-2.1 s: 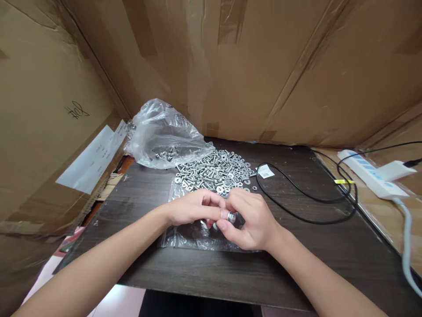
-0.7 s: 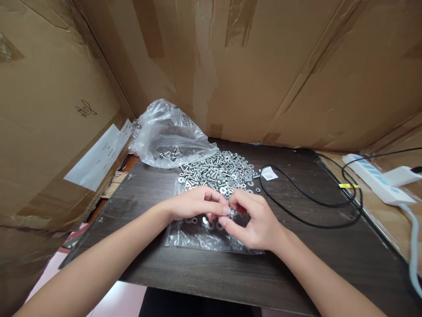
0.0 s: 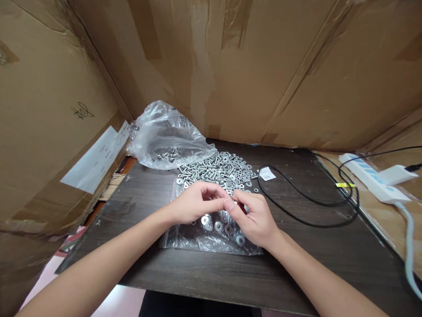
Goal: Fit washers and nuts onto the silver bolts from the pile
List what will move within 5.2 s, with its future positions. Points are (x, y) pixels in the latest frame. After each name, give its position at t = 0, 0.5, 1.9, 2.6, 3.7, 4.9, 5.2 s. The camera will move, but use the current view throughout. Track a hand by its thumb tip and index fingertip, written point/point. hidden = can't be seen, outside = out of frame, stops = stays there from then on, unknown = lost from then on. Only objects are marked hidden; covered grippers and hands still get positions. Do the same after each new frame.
left hand: (231, 204)/(230, 205) (226, 202)/(228, 199) (225, 199)/(226, 197) (229, 199)/(227, 197) (224, 200)/(228, 199) (230, 199)/(224, 203) (232, 211)/(224, 216)
right hand: (226, 201)/(243, 215) (228, 192)/(232, 212) (226, 195)/(230, 210) (230, 192)/(234, 211) (225, 186)/(235, 210) (227, 203)/(229, 200) (226, 207)/(233, 213)

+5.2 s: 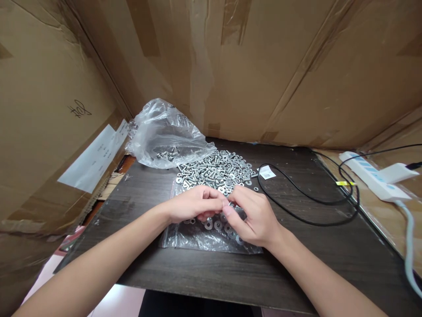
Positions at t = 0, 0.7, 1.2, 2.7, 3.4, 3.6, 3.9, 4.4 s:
silver bolt with washer and nut: (230, 204) (229, 197) (225, 206) (230, 194) (229, 198) (230, 201) (231, 204) (227, 209)
left hand: (232, 211)/(223, 215) (225, 197)/(227, 194) (225, 208)/(216, 211) (230, 195)/(227, 199) (232, 202)/(231, 200) (226, 203)/(230, 199) (226, 205)/(231, 203) (227, 210)/(223, 213)
right hand: (226, 206)/(233, 213) (230, 188)/(233, 211) (222, 211)/(225, 208) (233, 192)/(237, 208) (232, 190)/(241, 212) (226, 186)/(236, 211) (224, 190)/(235, 215) (221, 214)/(230, 214)

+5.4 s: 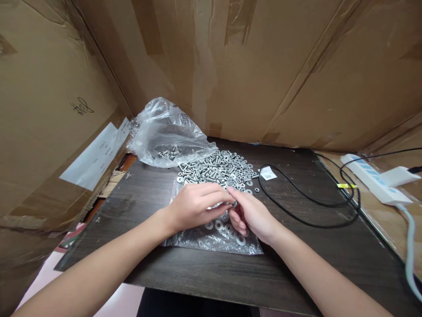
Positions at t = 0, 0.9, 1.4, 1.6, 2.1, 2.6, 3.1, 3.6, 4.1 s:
silver bolt with washer and nut: (233, 203) (231, 198) (235, 207) (233, 202) (229, 205) (230, 207) (229, 199) (234, 206) (223, 180)
left hand: (229, 204)/(233, 202) (232, 201)/(232, 199) (228, 203)/(230, 205) (228, 203)/(232, 202) (230, 205)/(226, 209) (230, 209)/(225, 214) (231, 203)/(230, 204) (227, 203)/(231, 203) (220, 177)/(221, 176)
right hand: (227, 187)/(237, 218) (233, 194)/(238, 211) (224, 191)/(237, 218) (229, 185)/(234, 218) (227, 209)/(231, 207) (226, 210)/(230, 208) (232, 197)/(238, 212) (227, 192)/(237, 216) (232, 176)/(234, 188)

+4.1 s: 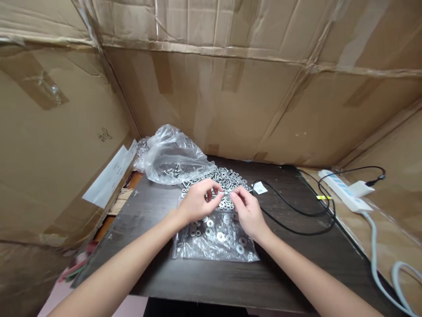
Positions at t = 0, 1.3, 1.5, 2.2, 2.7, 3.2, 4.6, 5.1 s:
silver bolt with washer and nut: (226, 194) (233, 198) (233, 194) (234, 193) (233, 207) (235, 203) (235, 198) (239, 207)
left hand: (223, 191)/(224, 190) (233, 200)/(230, 203) (232, 197)/(233, 196) (230, 193)/(231, 192) (233, 208)/(228, 210) (233, 205)/(236, 203) (236, 202)/(237, 200) (237, 208)/(238, 206)
right hand: (233, 190)/(234, 200) (230, 201)/(230, 202) (236, 192)/(238, 207) (232, 197)/(231, 197) (228, 209)/(232, 210) (230, 196)/(238, 211) (239, 193)/(240, 207) (231, 197)/(244, 213)

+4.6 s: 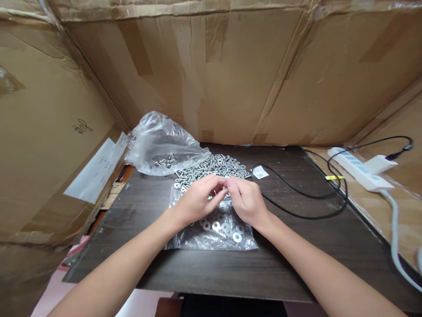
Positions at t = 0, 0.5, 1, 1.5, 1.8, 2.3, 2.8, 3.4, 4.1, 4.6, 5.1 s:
silver bolt with washer and nut: (226, 186) (231, 196) (223, 201) (225, 192) (225, 190) (229, 192) (221, 188) (228, 192) (224, 186) (224, 197) (229, 194)
left hand: (226, 191)/(228, 188) (227, 197)/(230, 195) (222, 203)/(215, 206) (229, 196)/(229, 197) (223, 191)/(227, 189) (223, 192)/(229, 191) (221, 188)/(216, 193) (226, 193)/(229, 190) (222, 187)/(223, 187) (223, 198)/(218, 203) (224, 194)/(231, 193)
right hand: (229, 180)/(232, 196) (223, 186)/(237, 202) (216, 207)/(223, 201) (227, 186)/(233, 200) (226, 177)/(233, 199) (222, 183)/(233, 200) (220, 193)/(224, 191) (229, 177)/(227, 197) (227, 177)/(234, 199) (218, 199)/(227, 201) (223, 178)/(233, 197)

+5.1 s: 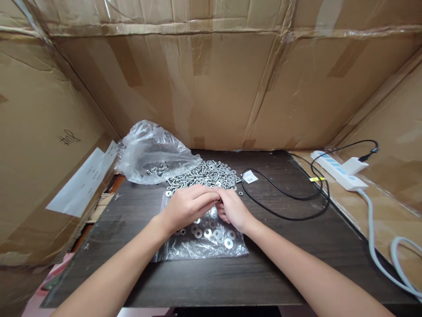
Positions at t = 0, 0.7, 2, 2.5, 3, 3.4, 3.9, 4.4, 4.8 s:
silver bolt with washer and nut: (218, 201) (213, 191) (211, 194) (210, 194) (210, 190) (213, 191) (218, 198) (213, 191) (212, 200)
left hand: (214, 201)/(220, 200) (214, 191)/(212, 195) (213, 194)/(212, 197) (211, 196)/(211, 196) (211, 191)/(208, 195) (214, 193)/(214, 193) (211, 198)/(215, 197) (213, 195)/(213, 198) (214, 201)/(206, 207)
right hand: (213, 185)/(223, 203) (217, 189)/(224, 204) (214, 198)/(210, 193) (214, 198)/(208, 192) (212, 195)/(207, 188) (217, 188)/(217, 198) (213, 187)/(221, 208) (217, 190)/(218, 196) (212, 202)/(215, 205)

